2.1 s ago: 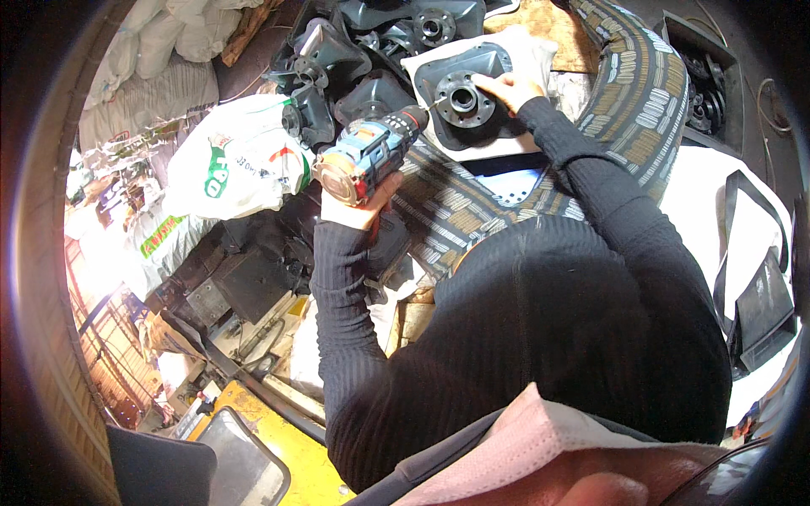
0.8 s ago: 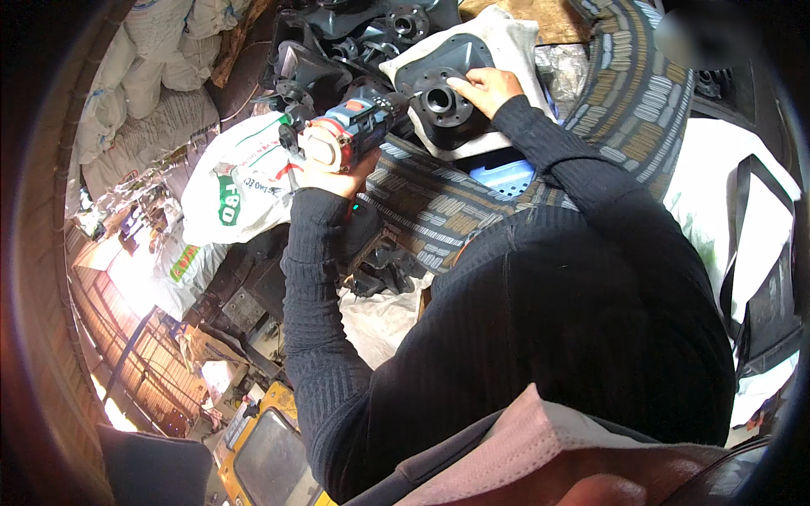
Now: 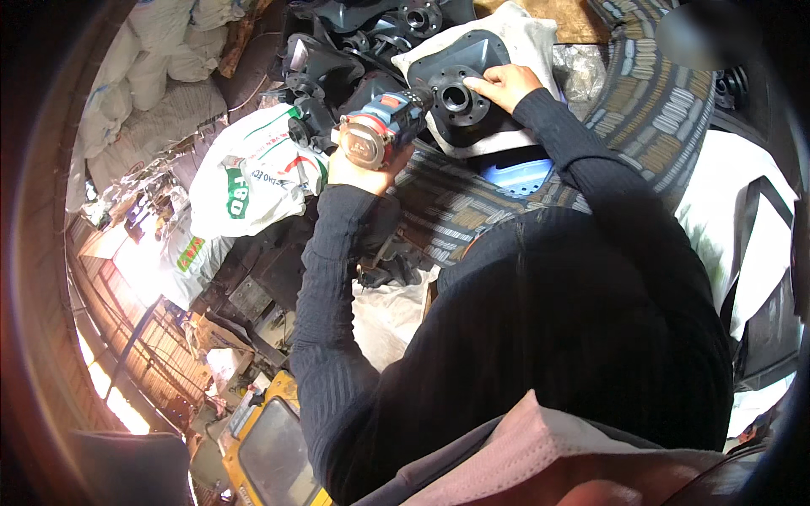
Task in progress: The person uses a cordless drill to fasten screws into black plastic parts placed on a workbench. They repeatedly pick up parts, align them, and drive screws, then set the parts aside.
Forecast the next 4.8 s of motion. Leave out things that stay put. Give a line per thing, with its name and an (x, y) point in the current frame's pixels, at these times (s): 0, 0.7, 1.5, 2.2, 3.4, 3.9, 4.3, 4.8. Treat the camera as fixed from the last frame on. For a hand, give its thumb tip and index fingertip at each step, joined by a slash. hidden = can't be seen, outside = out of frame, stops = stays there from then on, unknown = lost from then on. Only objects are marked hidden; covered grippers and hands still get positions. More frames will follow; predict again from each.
blue and red cordless drill: (382, 126) (422, 200) (388, 192) (382, 139) (395, 162) (398, 156) (404, 171) (396, 181)
left hand: (407, 155)/(375, 123) (460, 222)/(443, 194) (416, 216)/(404, 189) (393, 177)/(385, 147) (411, 195)/(388, 159) (406, 196)/(394, 158) (417, 192)/(416, 157) (425, 201)/(405, 174)
right hand: (466, 83)/(493, 92) (495, 90)/(474, 75) (472, 69)/(484, 70) (473, 83)/(493, 95) (475, 80)/(501, 90) (473, 82)/(497, 92) (475, 96)/(499, 104) (512, 67)/(503, 66)

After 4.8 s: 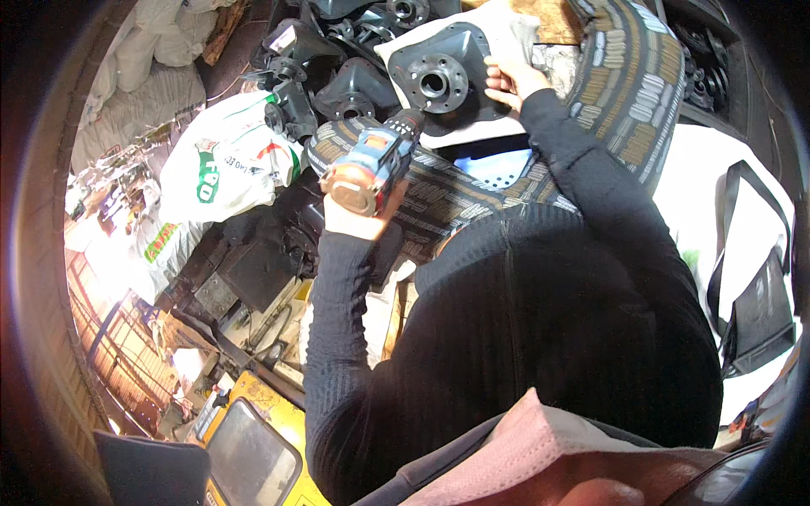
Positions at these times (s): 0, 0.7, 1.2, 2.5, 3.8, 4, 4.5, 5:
blue and red cordless drill: (373, 164) (413, 171) (403, 182) (406, 142) (401, 166) (397, 169) (407, 190) (385, 171)
left hand: (402, 186)/(383, 157) (438, 199)/(425, 165) (425, 203)/(413, 155) (416, 152)/(419, 129) (429, 195)/(420, 164) (422, 196)/(416, 167) (420, 218)/(416, 168) (409, 195)/(405, 171)
right hand: (496, 63)/(486, 62) (475, 79)/(463, 60) (495, 71)/(481, 66) (452, 79)/(471, 100) (480, 99)/(455, 45) (479, 103)/(448, 53) (476, 130)/(429, 90) (476, 119)/(440, 66)

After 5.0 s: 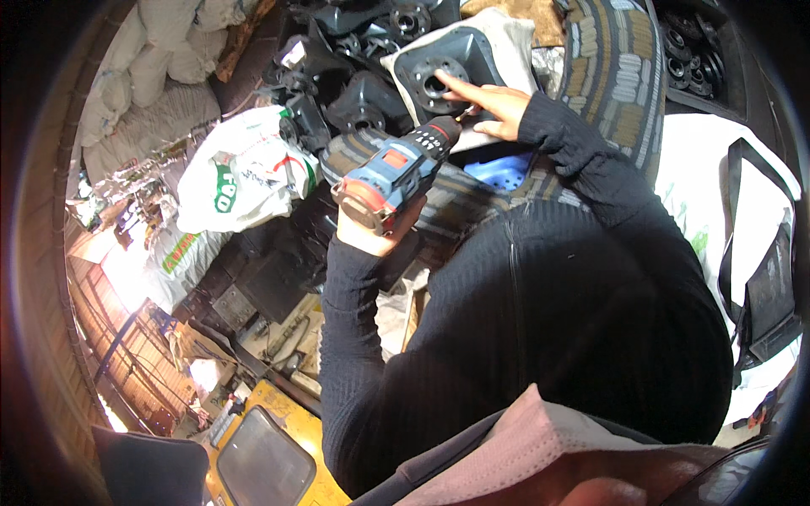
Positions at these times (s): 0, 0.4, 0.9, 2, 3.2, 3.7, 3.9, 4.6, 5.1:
blue and red cordless drill: (392, 173) (375, 116) (385, 115) (462, 227) (427, 276) stops
black plastic horn with flange: (443, 73) (441, 72) (439, 67) (448, 65) (309, 109) stops
black plastic horn with flange: hidden hidden hidden hidden (550, 223) (543, 236) (537, 224) (527, 235) (548, 237)
left hand: (416, 195)/(410, 172) (398, 141)/(382, 109) (394, 135)/(392, 89) (444, 252)/(430, 208) (570, 249)/(569, 246) (564, 237)/(551, 238) (550, 232)/(537, 230) (529, 249)/(530, 246) (550, 248)/(540, 247)
right hand: (478, 120)/(439, 72) (456, 54)/(450, 47) (459, 67)/(451, 65) (468, 35)/(458, 26) outside outside outside outside outside

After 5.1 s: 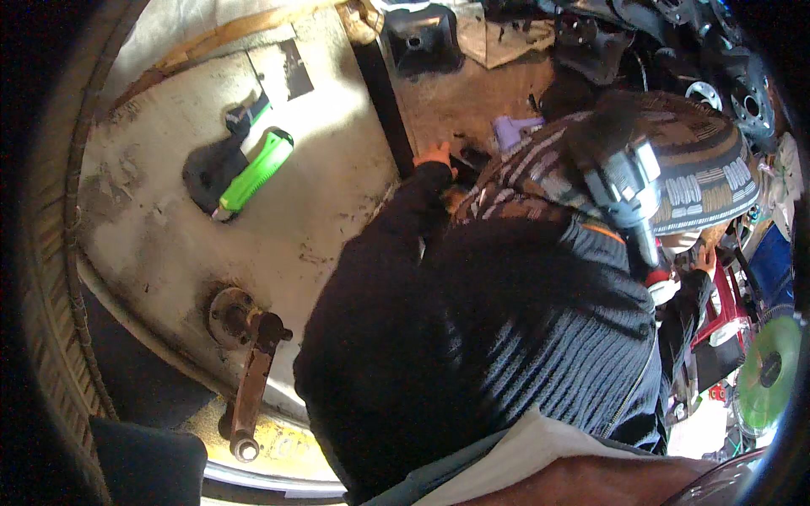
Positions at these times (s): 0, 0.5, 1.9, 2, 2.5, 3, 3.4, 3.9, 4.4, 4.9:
black plastic horn with flange: (466, 162) outside (712, 235) (712, 235) (741, 229) hidden hidden hidden hidden hidden
black plastic horn body: hidden hidden hidden hidden hidden hidden (424, 184) (428, 165) hidden (677, 178)
round black flange adapter: hidden hidden (645, 305) (678, 318) (701, 285) (713, 264) (712, 270) (712, 277) (711, 284) (695, 231)
left hand: (457, 169)/(447, 151) outside (692, 168)/(701, 163) (696, 162)/(702, 153) (738, 196)/(736, 174) unknown
right hand: (698, 247)/(710, 240) (714, 227)/(718, 221) (645, 292)/(638, 304) (673, 302)/(671, 314) (681, 276)/(686, 289) (693, 266)/(699, 278) (715, 269)/(719, 267) (724, 267)/(732, 269) (694, 277)/(702, 287) (668, 223)/(687, 230)

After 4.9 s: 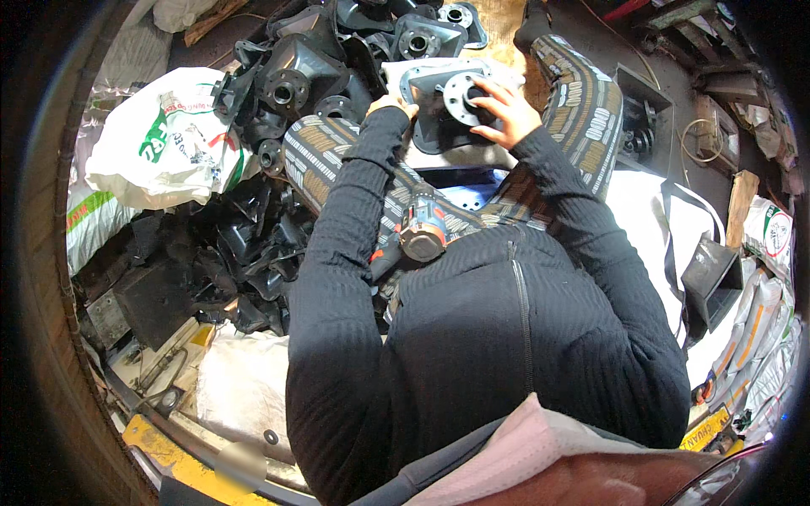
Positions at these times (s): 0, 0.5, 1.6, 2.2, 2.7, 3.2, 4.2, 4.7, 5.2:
black plastic horn body: (437, 108) (413, 95) (446, 108) (452, 100) (454, 110) (467, 90) (457, 96) (453, 98) (463, 94)
round black flange adapter: (468, 97) (456, 99) (456, 99) (456, 99) (456, 94) (457, 86) (442, 96) stops
left hand: (413, 109)/(397, 107) (380, 83)/(370, 75) (396, 80)/(389, 73) (402, 78)/(398, 73) (426, 73)/(425, 58) (420, 132)/(415, 128) (323, 174)/(316, 171) (418, 71)/(411, 65) (425, 81)/(417, 76)
right hand: (476, 130)/(476, 103) (466, 117)/(469, 71) (713, 264)/(710, 260) (721, 255)/(717, 260) (682, 126)/(666, 102) (420, 107)/(394, 100) (498, 81)/(486, 84) (457, 91)/(459, 100) (458, 75)/(459, 84)

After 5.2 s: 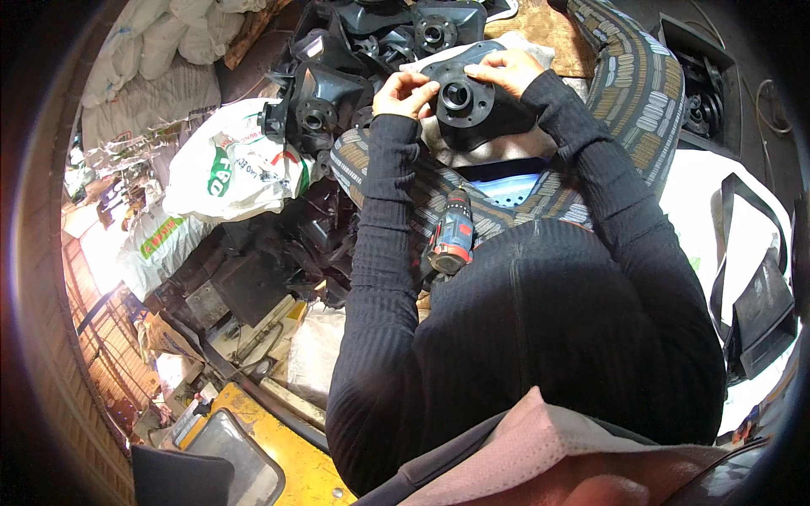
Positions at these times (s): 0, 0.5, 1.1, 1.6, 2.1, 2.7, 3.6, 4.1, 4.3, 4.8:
blue and red cordless drill: (452, 237) (452, 237) (452, 237) (452, 237) (391, 193) (370, 123) (374, 108) (385, 128) (386, 116) (417, 172)
black plastic horn body: (471, 99) (470, 98) (471, 100) (471, 94) (470, 96) (466, 96) (465, 90) (467, 90) (464, 92) (475, 77)
left hand: (436, 88)/(429, 82) (426, 87)/(429, 86) (425, 86)/(433, 84) (409, 198)/(407, 165) (409, 214)/(404, 181) (400, 147)/(384, 130) (383, 139)/(368, 105) (386, 161)/(380, 121) (394, 147)/(375, 115) (449, 202)/(438, 173)
right hand: (469, 73)/(479, 77) (459, 74)/(472, 80) (464, 76)/(478, 82) (473, 76)/(488, 79) (474, 82)/(488, 86) (469, 84)/(483, 86) (468, 85)/(482, 90) (473, 91)/(489, 94) (468, 86)/(484, 92) (517, 89)/(479, 93)

